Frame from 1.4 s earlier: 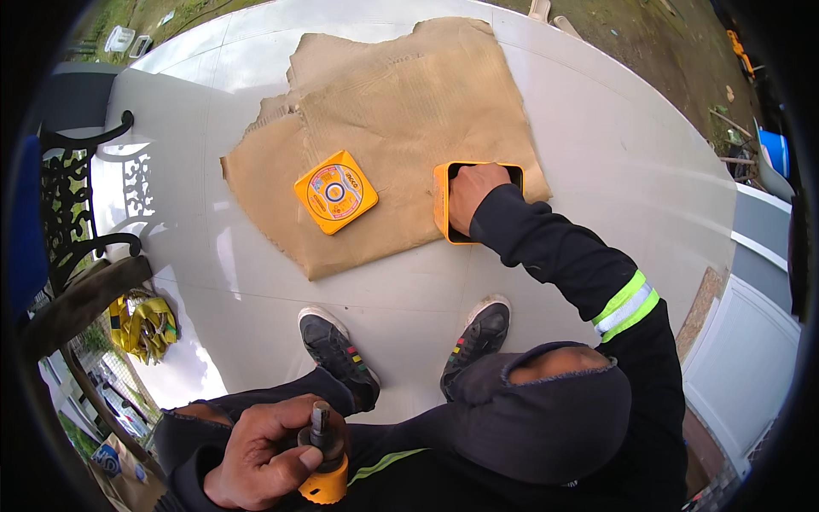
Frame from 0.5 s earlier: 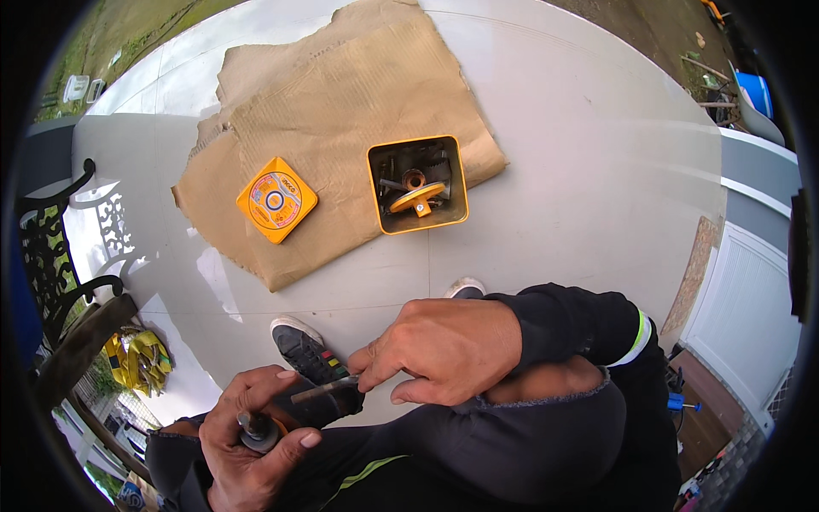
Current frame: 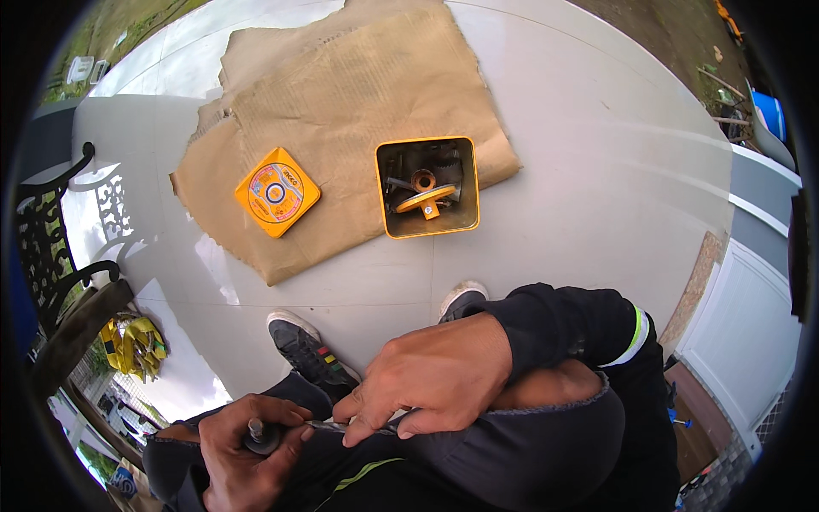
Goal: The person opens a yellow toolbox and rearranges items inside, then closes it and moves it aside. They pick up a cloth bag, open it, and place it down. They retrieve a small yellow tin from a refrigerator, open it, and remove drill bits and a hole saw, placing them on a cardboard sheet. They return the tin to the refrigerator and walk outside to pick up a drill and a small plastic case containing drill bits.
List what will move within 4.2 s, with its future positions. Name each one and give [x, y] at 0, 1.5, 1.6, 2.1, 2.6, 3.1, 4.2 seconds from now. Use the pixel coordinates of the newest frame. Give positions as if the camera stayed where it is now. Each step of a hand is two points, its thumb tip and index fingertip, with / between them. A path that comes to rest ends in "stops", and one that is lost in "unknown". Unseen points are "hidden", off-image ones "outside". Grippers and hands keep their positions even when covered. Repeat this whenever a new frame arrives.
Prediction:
yellow hole saw with arbor: [261, 438] [270, 483] [270, 485] [278, 488] [295, 477] [289, 478] [269, 390]
thick dark drill bit: [346, 426] outside outside outside outside outside [337, 408]
left hand: [311, 435]/[294, 423] [300, 500]/[305, 489] [299, 503]/[305, 492] [300, 501]/[305, 489] [321, 497]/[311, 477] [318, 496]/[307, 483] [308, 385]/[298, 377]
right hand: [399, 423]/[351, 425] [409, 181]/[419, 174] [408, 182]/[418, 174] [409, 179]/[418, 174] [411, 182]/[420, 173] [408, 179]/[419, 171] [342, 433]/[319, 392]

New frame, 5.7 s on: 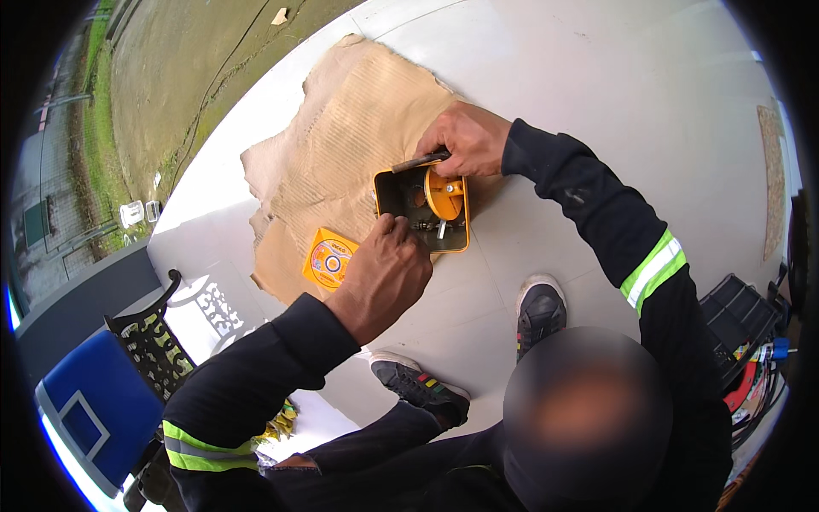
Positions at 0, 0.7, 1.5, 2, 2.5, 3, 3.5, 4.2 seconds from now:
yellow square tin: [422, 209] [410, 205] [405, 202] [411, 205] [411, 209] [413, 208] [421, 203] [416, 199]
thick dark drill bit: [420, 161] [380, 152] [393, 199] [469, 65] [485, 122] [455, 129] [467, 126] [465, 127]
small worn yellow hole saw: hidden hidden hidden [445, 103] [476, 155] [452, 156] [459, 154] [459, 153]
round yellow grooved holder disc: [443, 193] [443, 193] [443, 193] [443, 193] [443, 193] [423, 181] stops
left hand: [406, 264]/[399, 262] [393, 264]/[411, 221] [398, 260]/[412, 208] [385, 255]/[390, 249] [400, 249]/[396, 247] [413, 239]/[407, 240] [422, 235]/[414, 235] [420, 220]/[412, 225]
right hand: [440, 170]/[424, 162] [403, 175]/[393, 162] [416, 187]/[416, 183] [450, 96]/[437, 94] [477, 133]/[464, 137] [431, 179]/[447, 140] [438, 174]/[454, 138] [437, 171]/[452, 142]

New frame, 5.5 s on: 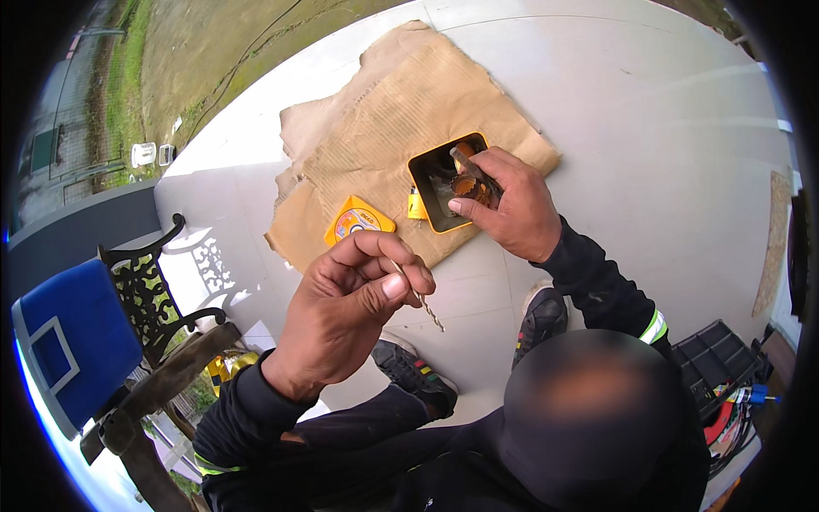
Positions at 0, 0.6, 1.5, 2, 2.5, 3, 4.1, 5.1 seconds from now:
yellow hole saw with arbor: [417, 204] [417, 204] [417, 204] [417, 189] [382, 237] hidden [440, 201] [449, 205]
thick dark drill bit: [468, 165] [442, 167] [429, 178] hidden hidden hidden hidden hidden
small worn yellow hole saw: [468, 188] [451, 185] hidden hidden hidden hidden hidden hidden
round yellow grooved holder disc: hidden hidden hidden [471, 163] [471, 163] [471, 163] [610, 131] [522, 157]
thin twist drill bit: [420, 298] [426, 309] [349, 277] hidden hidden hidden hidden hidden
left hand: [395, 279]/[404, 255] [401, 292]/[409, 264] [351, 275]/[356, 274] [434, 193]/[408, 185] [382, 237]/[380, 237] [455, 210]/[438, 201] [434, 222]/[430, 196] [362, 252]/[332, 206]
right hand: [458, 198]/[469, 167] [454, 198]/[455, 168] [445, 189]/[448, 180] [500, 171]/[502, 161] [505, 166]/[505, 160] [513, 172]/[510, 154] [648, 132]/[631, 118] [545, 151]/[547, 150]

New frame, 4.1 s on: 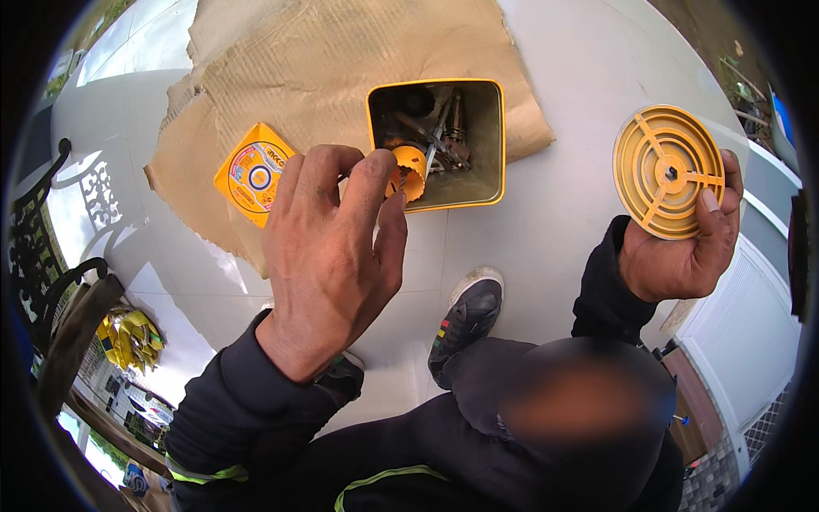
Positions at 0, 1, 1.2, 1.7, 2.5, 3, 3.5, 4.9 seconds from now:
yellow square tin: [436, 145] [436, 145] [436, 145] [436, 145] [439, 158] [423, 152] [449, 407] hidden
yellow tin lid with label: [257, 177] [257, 177] [260, 176] [349, 206] [457, 148] [430, 147] [517, 474] hidden
round yellow grooved holder disc: [669, 173] [562, 154] [479, 137] [467, 125] hidden hidden hidden hidden
left hand: [385, 201]/[392, 162] [261, 209]/[230, 140] [279, 217]/[244, 145] [317, 258]/[299, 121] [412, 205]/[450, 102] [254, 300]/[191, 118] unknown
right hand: [710, 203]/[700, 177] [601, 163]/[600, 160] [481, 148]/[495, 148] [526, 131]/[525, 134] [494, 129]/[484, 93] [440, 186]/[368, 99] [528, 391]/[337, 250] unknown

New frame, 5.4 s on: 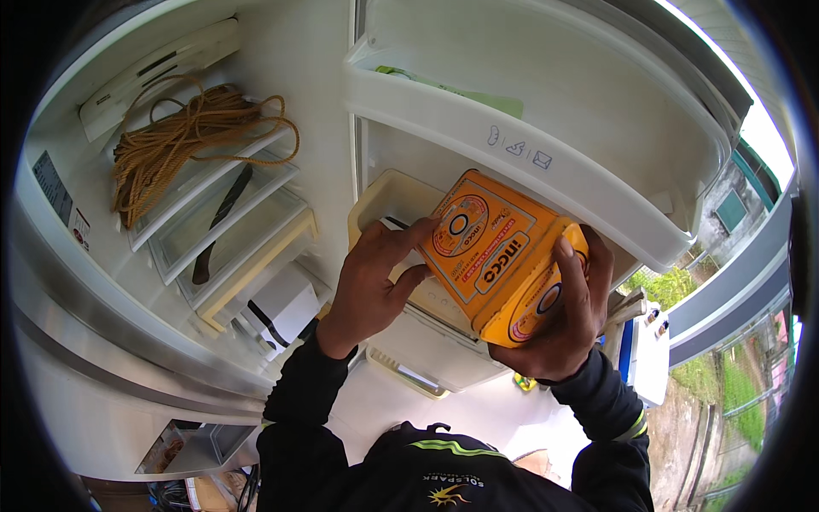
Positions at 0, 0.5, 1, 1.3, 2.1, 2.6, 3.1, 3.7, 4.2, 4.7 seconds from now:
yellow square tin: [499, 259] [477, 257] [472, 263] [472, 263] [472, 263] hidden hidden hidden hidden hidden
yellow tin lid with label: [543, 292] [493, 226] [480, 247] [480, 247] [480, 247] hidden hidden hidden hidden hidden
stainless refrigerator door: [525, 192] [525, 192] [525, 192] [523, 205] [487, 228] [276, 195] [237, 218] [583, 344] hidden hidden
left hand: [425, 272]/[431, 221] [432, 272]/[431, 252] [376, 307]/[370, 279] [375, 358]/[383, 355] [376, 462]/[372, 460] [341, 464]/[343, 456] [335, 452]/[334, 443] [409, 430]/[412, 422] [485, 409]/[484, 405] [524, 410]/[518, 414]
right hand: [498, 324]/[559, 240] [484, 278]/[487, 200] [656, 385]/[644, 349] [636, 281]/[634, 264] [558, 384]/[548, 368] [258, 420]/[262, 392] [202, 399]/[206, 372] [605, 459]/[606, 448] unknown

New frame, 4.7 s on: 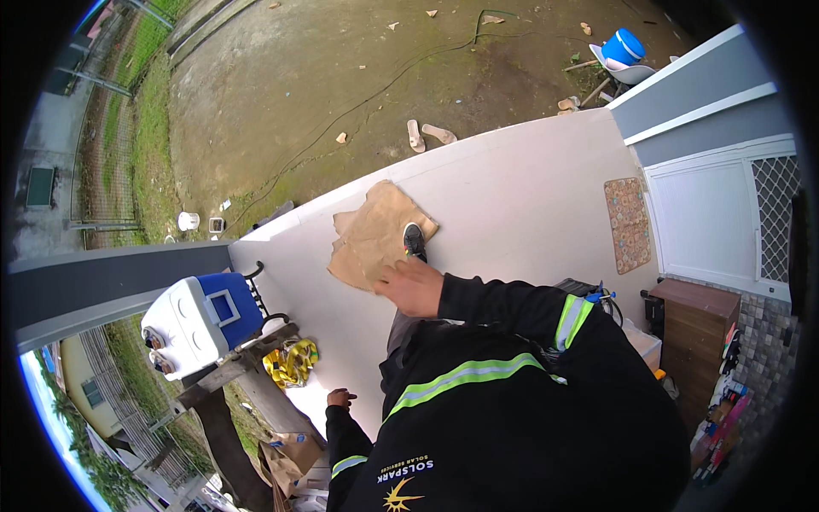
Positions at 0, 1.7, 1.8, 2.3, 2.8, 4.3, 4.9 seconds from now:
left hand: [346, 402]/[352, 397] [476, 5]/[474, 5] outside outside outside outside outside
right hand: [394, 296]/[384, 288] [530, 74]/[530, 77] [537, 67]/[537, 71] outside outside/[580, 1] outside outside

